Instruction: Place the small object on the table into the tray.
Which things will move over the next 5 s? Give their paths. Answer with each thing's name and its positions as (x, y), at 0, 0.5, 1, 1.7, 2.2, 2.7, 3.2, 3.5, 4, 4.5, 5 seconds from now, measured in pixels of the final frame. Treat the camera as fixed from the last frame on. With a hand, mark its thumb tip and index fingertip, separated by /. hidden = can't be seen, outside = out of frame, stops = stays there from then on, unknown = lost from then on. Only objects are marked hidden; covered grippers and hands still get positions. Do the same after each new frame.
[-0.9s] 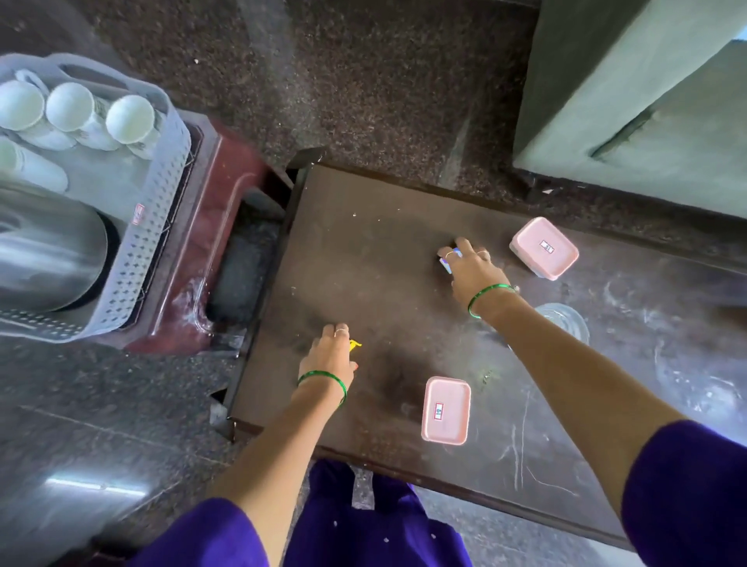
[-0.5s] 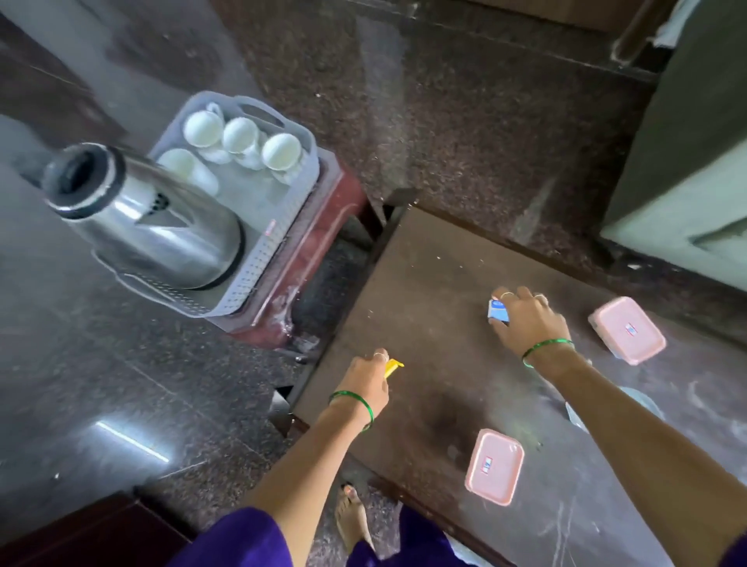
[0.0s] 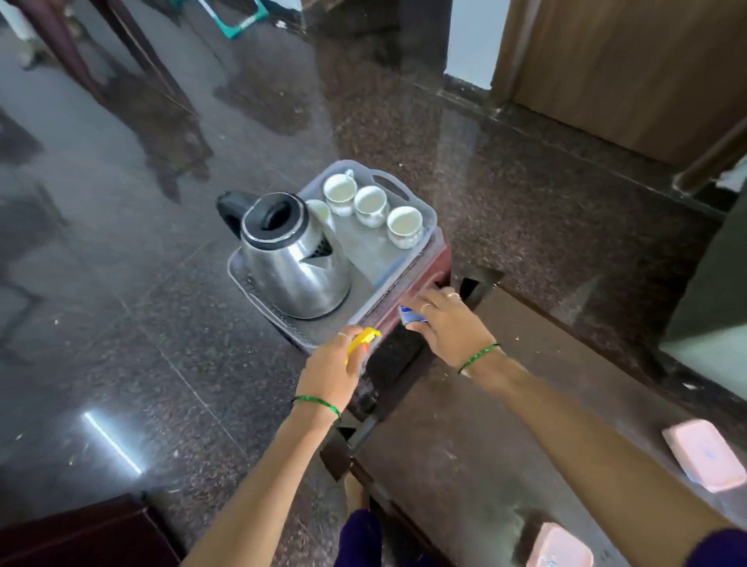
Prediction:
yellow stick-shaped object: (362, 340) (299, 317) (344, 309) (349, 310) (342, 321) stops
small blue and white packet: (412, 316) (347, 305) (347, 304) (347, 302) hidden hidden hidden hidden hidden hidden hidden
pink lidded box: (705, 455) (705, 455) (705, 455) (705, 455) (705, 455) (705, 455) (705, 455) (700, 451) (688, 443) (656, 397) (503, 286)
pink lidded box: (559, 551) (559, 551) (559, 551) (559, 551) (559, 551) (559, 551) (559, 551) outside (542, 504) (516, 429) (406, 337)
left hand: (362, 341)/(362, 326) (298, 316)/(302, 304) (332, 316)/(340, 294) (338, 317)/(341, 298) (434, 365)/(437, 325) (576, 490)/(591, 446) (548, 540)/(617, 553) (550, 555)/outside (527, 504)/(560, 478) (511, 444)/(515, 394) (403, 363)/(386, 318)
right hand: (416, 327)/(409, 304) (349, 304)/(336, 292) (385, 291)/(371, 285) (423, 329)/(408, 321) (521, 398)/(502, 386) (719, 566)/(700, 528) outside outside (685, 469)/(733, 449) (647, 422)/(687, 400) (490, 315)/(520, 279)

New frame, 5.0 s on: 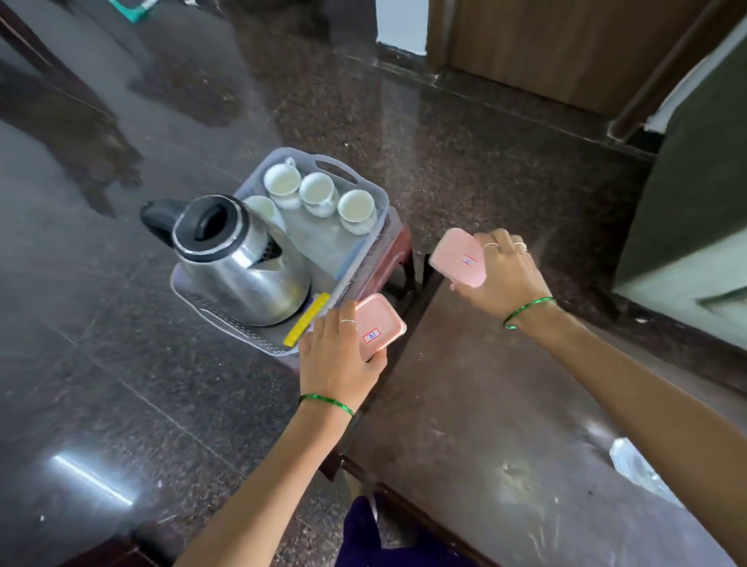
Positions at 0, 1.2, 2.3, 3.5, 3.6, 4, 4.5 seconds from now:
pink lidded box: (462, 258) (304, 223) stops
pink lidded box: (373, 326) (316, 305) (325, 302) (344, 244) stops
left hand: (374, 355)/(349, 312) (322, 340)/(301, 298) (332, 330)/(308, 294) (342, 253)/(320, 233) (343, 255)/(319, 231) (345, 247)/(332, 232) (389, 266)/(376, 238)
right hand: (453, 290)/(477, 250) (292, 236)/(311, 206) (348, 233)/(350, 222) (415, 289)/(403, 285) (415, 290)/(403, 286) (425, 299)/(414, 298) (466, 331)/(455, 327)

